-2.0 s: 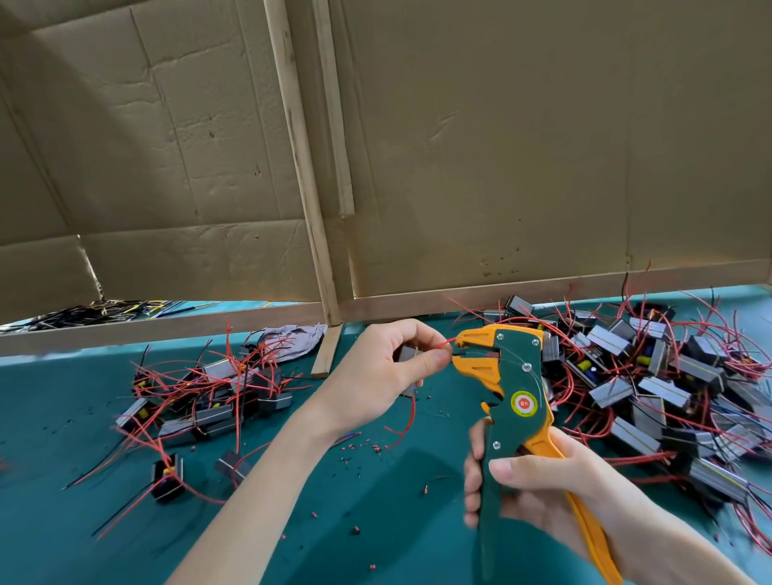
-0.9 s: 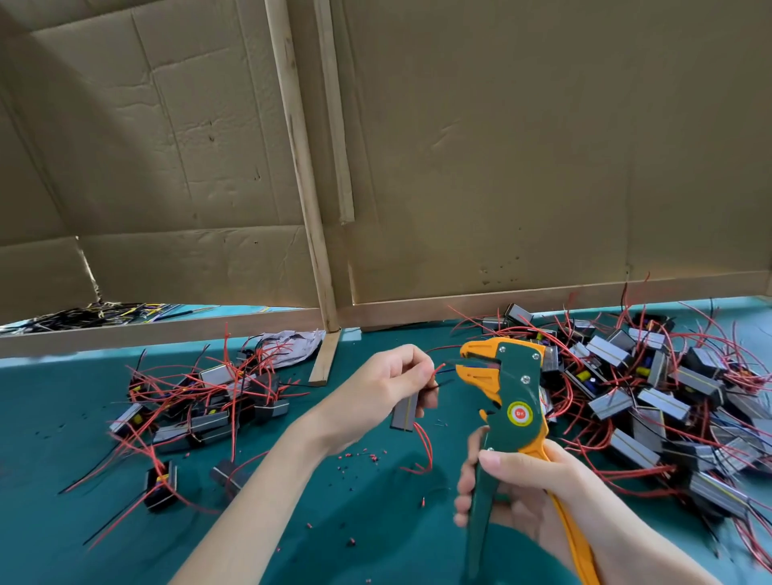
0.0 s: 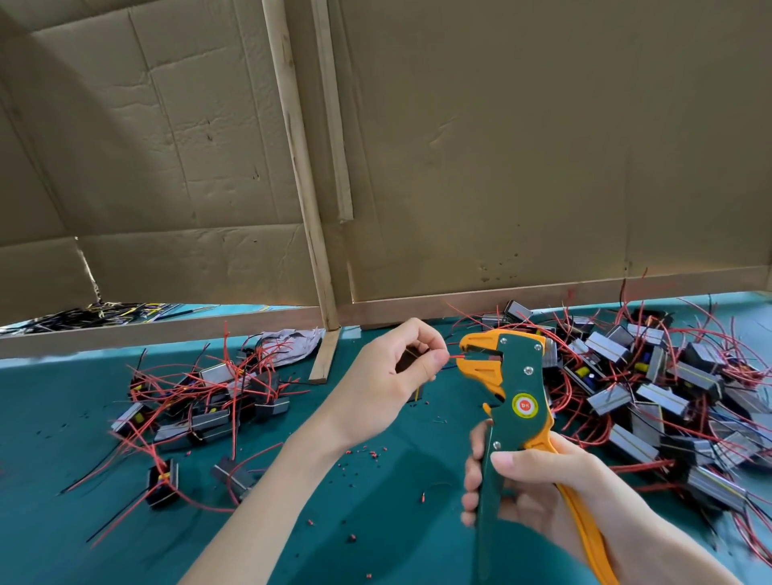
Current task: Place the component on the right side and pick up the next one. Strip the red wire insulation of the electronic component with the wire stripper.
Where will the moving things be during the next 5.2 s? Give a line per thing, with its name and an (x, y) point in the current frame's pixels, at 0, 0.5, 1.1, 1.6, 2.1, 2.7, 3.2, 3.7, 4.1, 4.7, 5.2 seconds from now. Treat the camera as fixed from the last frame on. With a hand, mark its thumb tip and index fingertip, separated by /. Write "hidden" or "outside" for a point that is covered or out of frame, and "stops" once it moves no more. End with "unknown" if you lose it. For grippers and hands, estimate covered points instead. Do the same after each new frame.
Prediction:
green and orange wire stripper: (522, 406) (524, 412) (530, 410) (516, 407) (537, 422) (525, 403) (529, 400) (532, 400) (535, 398) (526, 402) (525, 403)
grey component with red wires: (409, 368) (407, 371) (405, 381) (377, 344) (583, 284) (576, 328) stops
grey component with red wires: hidden hidden hidden (268, 511) (268, 511) (257, 519) (385, 447) (415, 427) (414, 422) (424, 431) (437, 435)
left hand: (445, 352)/(446, 359) (450, 358)/(448, 370) (446, 368)/(444, 378) (414, 337)/(414, 349) (583, 282)/(590, 275) (248, 478)/(299, 481) (384, 433)/(384, 429) (410, 388)/(411, 350) (403, 409)/(408, 399) (427, 406)/(424, 391) (439, 401)/(440, 398)
right hand: (497, 482)/(471, 467) (486, 486)/(475, 476) (473, 477)/(500, 501) (490, 491)/(458, 458) (499, 483)/(460, 447) (493, 455)/(473, 438) (495, 451)/(475, 438) (499, 448)/(480, 437) (503, 456)/(482, 430) (495, 453)/(477, 442) (492, 470)/(474, 446)

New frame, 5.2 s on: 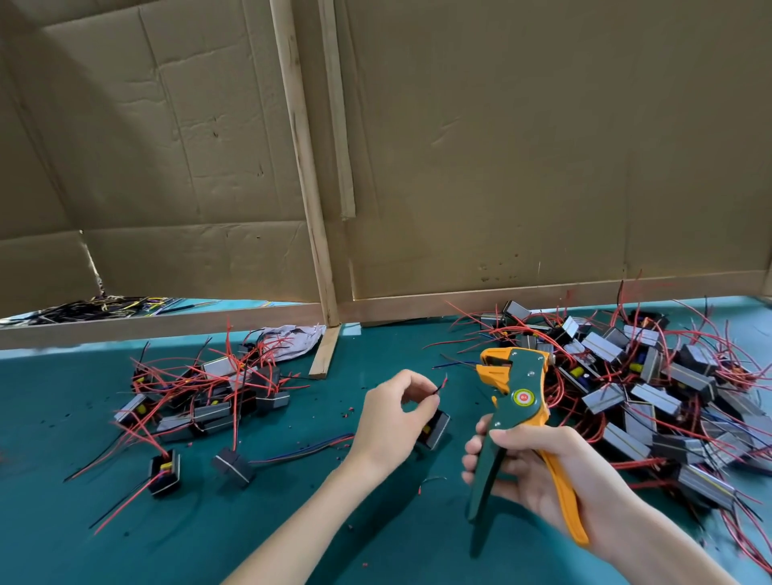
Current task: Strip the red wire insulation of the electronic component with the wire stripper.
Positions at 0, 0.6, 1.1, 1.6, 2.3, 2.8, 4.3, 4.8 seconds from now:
green and orange wire stripper: (520, 399) (516, 397) (514, 402) (515, 408) (517, 407) (531, 393) (510, 420) (508, 420)
grey component with red wires: (433, 428) (408, 384) (399, 394) (401, 401) (384, 407) (398, 412) (368, 409) (361, 412)
left hand: (436, 397)/(437, 394) (416, 333)/(426, 338) (441, 354)/(451, 364) (448, 358)/(444, 375) (434, 375)/(433, 384) (406, 400)/(417, 377) (429, 369)/(433, 383) (419, 381)/(420, 388)
right hand: (486, 463)/(469, 441) (488, 458)/(465, 439) (492, 476)/(461, 456) (489, 483)/(467, 465) (466, 469)/(501, 502) (489, 441)/(479, 429) (482, 497)/(472, 489) (453, 486)/(484, 512)

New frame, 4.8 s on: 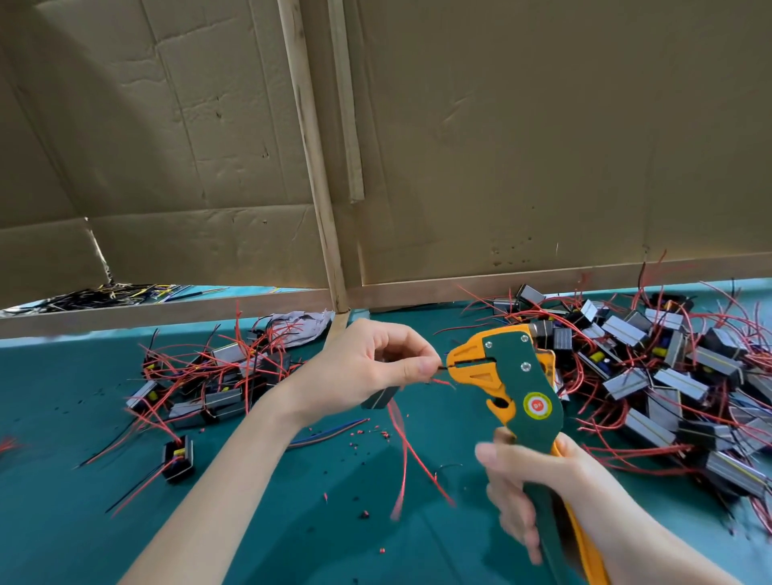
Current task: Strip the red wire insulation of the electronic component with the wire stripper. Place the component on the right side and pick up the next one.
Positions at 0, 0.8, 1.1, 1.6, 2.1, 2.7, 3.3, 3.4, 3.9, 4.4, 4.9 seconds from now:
green and orange wire stripper: (533, 405) (542, 388) (544, 388) (545, 388) (541, 390) (541, 387) (538, 385) (537, 385) (540, 390) (539, 399) (543, 390)
grey component with red wires: (380, 397) (545, 269) (549, 324) (549, 324) (549, 324) (549, 324) hidden hidden hidden hidden hidden
grey component with blue and red wires: (247, 452) (247, 452) (247, 452) (246, 456) (411, 371) (396, 382) (388, 387) (392, 388) (403, 406) (394, 403) (410, 413)
left hand: (436, 366)/(439, 373) (523, 245)/(536, 244) (508, 331)/(504, 297) (269, 395)/(249, 404) (391, 327)/(396, 320) (422, 315)/(413, 317) (434, 318)/(439, 317) (443, 322)/(449, 323) (469, 337)/(467, 348) (465, 345)/(459, 358) (455, 324)/(461, 351)
right hand: (476, 473)/(508, 499) (508, 439)/(487, 424) (515, 435)/(494, 423) (513, 431)/(494, 419) (510, 437)/(489, 426) (513, 435)/(488, 424) (508, 444)/(483, 429) (510, 455)/(480, 431) (508, 463)/(484, 441) (496, 466)/(495, 456) (495, 448)/(492, 452)

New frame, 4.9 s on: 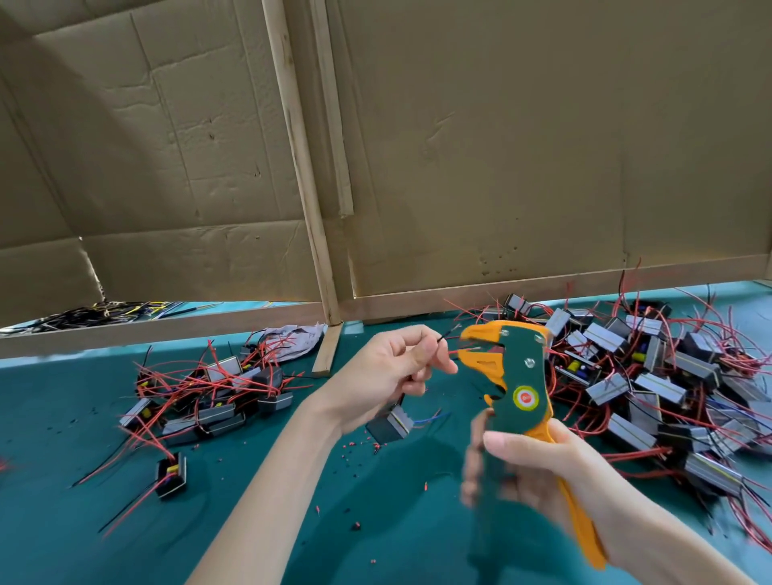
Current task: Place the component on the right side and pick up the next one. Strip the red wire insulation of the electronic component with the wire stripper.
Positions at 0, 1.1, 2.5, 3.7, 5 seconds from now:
green and orange wire stripper: (522, 398) (522, 402) (513, 398) (507, 404) (514, 401)
grey component with blue and red wires: (390, 423) (380, 403) (383, 368) hidden hidden
black and grey component with red wires: (171, 476) (171, 476) (171, 476) (185, 475) (387, 401)
left hand: (439, 336)/(446, 362) (451, 349)/(452, 360) (425, 306)/(431, 313) (187, 451)/(189, 459) (414, 363)/(422, 367)
right hand: (476, 455)/(476, 459) (482, 469)/(470, 453) (478, 470)/(463, 448) stops

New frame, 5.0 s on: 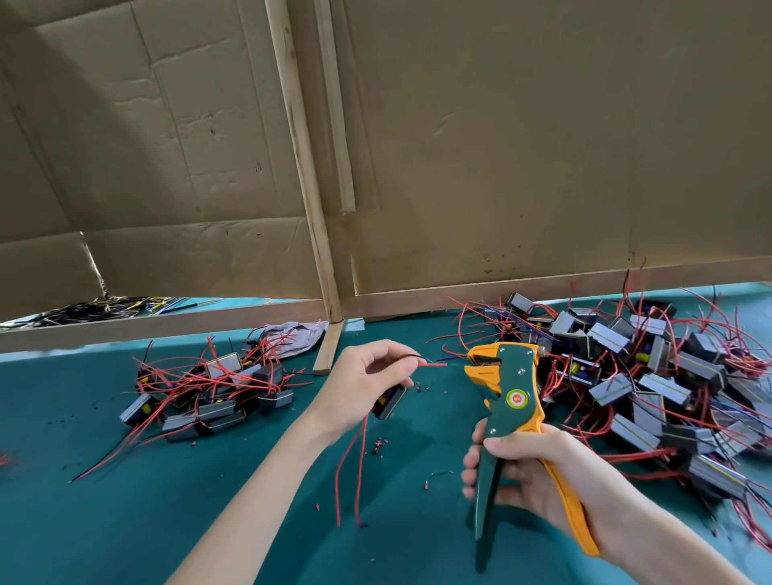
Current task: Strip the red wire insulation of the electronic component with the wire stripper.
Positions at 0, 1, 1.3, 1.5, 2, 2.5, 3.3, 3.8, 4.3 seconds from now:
green and orange wire stripper: (515, 400) (516, 409) (523, 413) (519, 401) (533, 387) (520, 395) (516, 404) (517, 408) (521, 416)
black and grey component with red wires: (388, 399) (391, 403) (387, 408) (396, 411) (401, 421) (413, 414) (388, 410) (387, 414) (373, 416)
left hand: (415, 361)/(423, 365) (434, 360)/(444, 365) (442, 361)/(445, 369) (433, 358)/(448, 362) (448, 421)/(446, 417) (423, 358)/(432, 360) (441, 354)/(441, 360) (445, 359)/(445, 366) (445, 364)/(441, 372)
right hand: (482, 461)/(466, 446) (471, 473)/(471, 465) (467, 462)/(491, 483) (465, 469)/(474, 456) (493, 434)/(478, 424) (485, 453)/(469, 443) (484, 475)/(466, 457) (479, 482)/(468, 463) (465, 468)/(490, 483)

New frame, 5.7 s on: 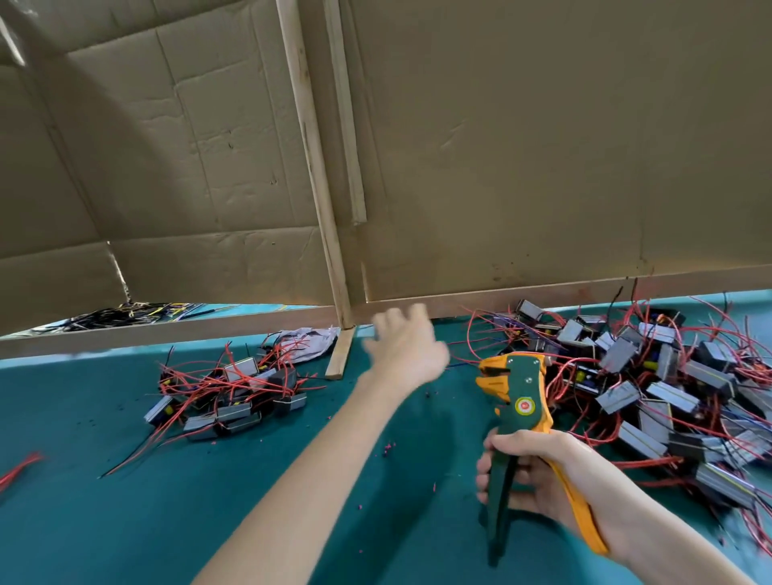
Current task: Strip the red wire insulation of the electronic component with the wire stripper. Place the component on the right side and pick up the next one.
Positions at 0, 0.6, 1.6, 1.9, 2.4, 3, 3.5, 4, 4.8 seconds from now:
grey component with red wires: hidden hidden (263, 356) (257, 309) (374, 349) (398, 403) (398, 410) (394, 409) (385, 390)
small tangled pile of wired components: (228, 396) (236, 400) (248, 412) stops
left hand: (433, 338)/(416, 305) (307, 376)/(284, 371) (252, 360)/(257, 347) (248, 287)/(249, 287) (382, 312)/(393, 315) (438, 357)/(439, 363) (446, 366)/(447, 375) (444, 369)/(441, 382) (419, 343)/(422, 355)
right hand: (485, 475)/(476, 460) (490, 456)/(476, 457) (490, 457)/(474, 459) (490, 456)/(473, 458) (487, 453)/(472, 449) (487, 473)/(465, 463) (484, 481)/(464, 467) (471, 478)/(472, 477) (493, 469)/(476, 448)

